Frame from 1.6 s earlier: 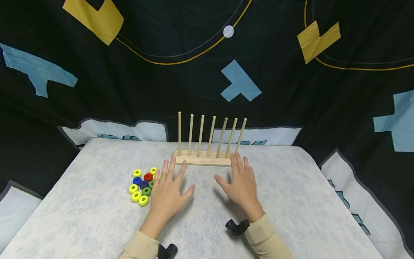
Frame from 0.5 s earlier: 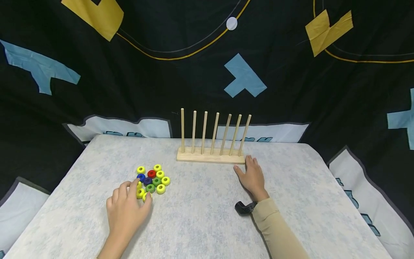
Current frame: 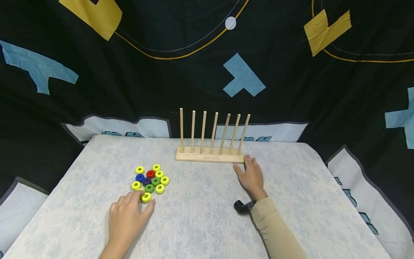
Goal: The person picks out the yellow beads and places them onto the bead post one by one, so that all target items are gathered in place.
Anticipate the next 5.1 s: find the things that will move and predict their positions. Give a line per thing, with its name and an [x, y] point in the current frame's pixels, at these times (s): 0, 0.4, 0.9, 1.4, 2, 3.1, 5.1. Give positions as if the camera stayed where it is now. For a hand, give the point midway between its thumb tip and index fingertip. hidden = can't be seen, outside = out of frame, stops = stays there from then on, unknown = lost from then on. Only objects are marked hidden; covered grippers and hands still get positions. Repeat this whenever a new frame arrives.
yellow bead: [146, 197] [147, 199] [148, 198] [152, 195] [203, 166] [249, 117] [238, 154]
left hand: [144, 197] [146, 197] [146, 197] [150, 195] [201, 165] [245, 116] [266, 179]

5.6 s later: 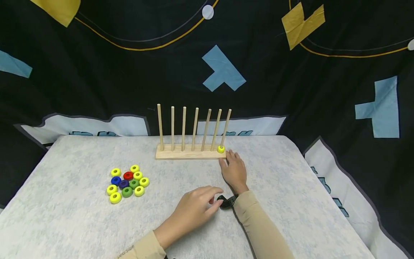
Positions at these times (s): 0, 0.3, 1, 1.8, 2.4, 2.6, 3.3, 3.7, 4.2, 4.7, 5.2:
yellow bead: [115, 198] [115, 198] [115, 198] [117, 197] [127, 193] [135, 191] [176, 168] [196, 154] [213, 129] [225, 110] [229, 110]
left hand: [218, 195] [187, 194] [115, 193] [112, 194] [124, 191] [134, 189] [174, 166] [194, 153] [212, 129] [223, 110] [227, 107]

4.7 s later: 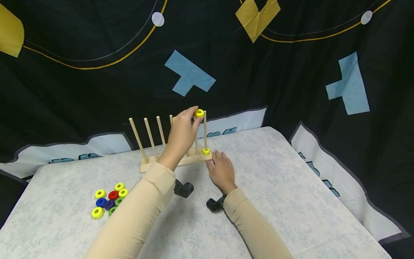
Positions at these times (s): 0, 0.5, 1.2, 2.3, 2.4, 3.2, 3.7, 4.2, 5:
yellow bead: [199, 113] [204, 111] [204, 110] [206, 148] stops
left hand: [196, 113] [201, 109] [200, 111] [202, 126] [201, 134] [167, 185] [98, 196] [94, 207] [93, 208]

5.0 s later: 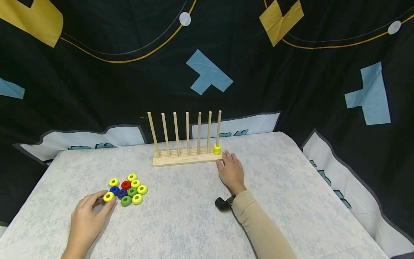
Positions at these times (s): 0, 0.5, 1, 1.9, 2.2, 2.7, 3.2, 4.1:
yellow bead: [109, 196] [135, 175] [167, 162] [211, 132] [219, 120] [221, 110] [221, 110] [217, 144]
left hand: [107, 194] [133, 174] [165, 162] [209, 133] [216, 120] [218, 110] stops

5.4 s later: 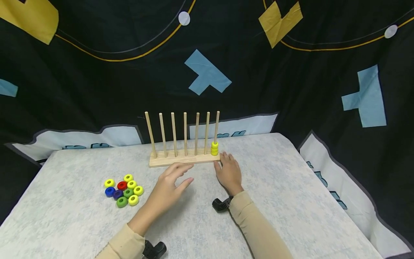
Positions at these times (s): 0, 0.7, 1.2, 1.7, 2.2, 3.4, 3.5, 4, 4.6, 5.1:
yellow bead: [133, 200] [133, 200] [134, 199] [138, 202] [140, 202] [187, 151] [192, 145] [210, 120] [216, 109] [217, 109]
left hand: [188, 171] [136, 192] [135, 196] [140, 199] [140, 199] [186, 151] [191, 146] [209, 119] [214, 108] [214, 109]

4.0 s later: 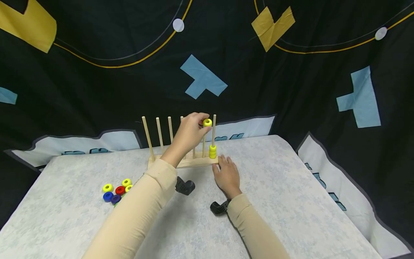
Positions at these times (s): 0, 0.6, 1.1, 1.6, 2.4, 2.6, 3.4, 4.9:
yellow bead: [207, 123] [213, 112] [214, 113] [213, 135] [212, 144] stops
yellow bead: [135, 194] [135, 194] [135, 194] [135, 194] [135, 194] [135, 194] [135, 194] [156, 171]
left hand: [205, 123] [210, 112] [211, 113] [212, 115] [214, 144] [209, 161] [138, 185] [155, 171]

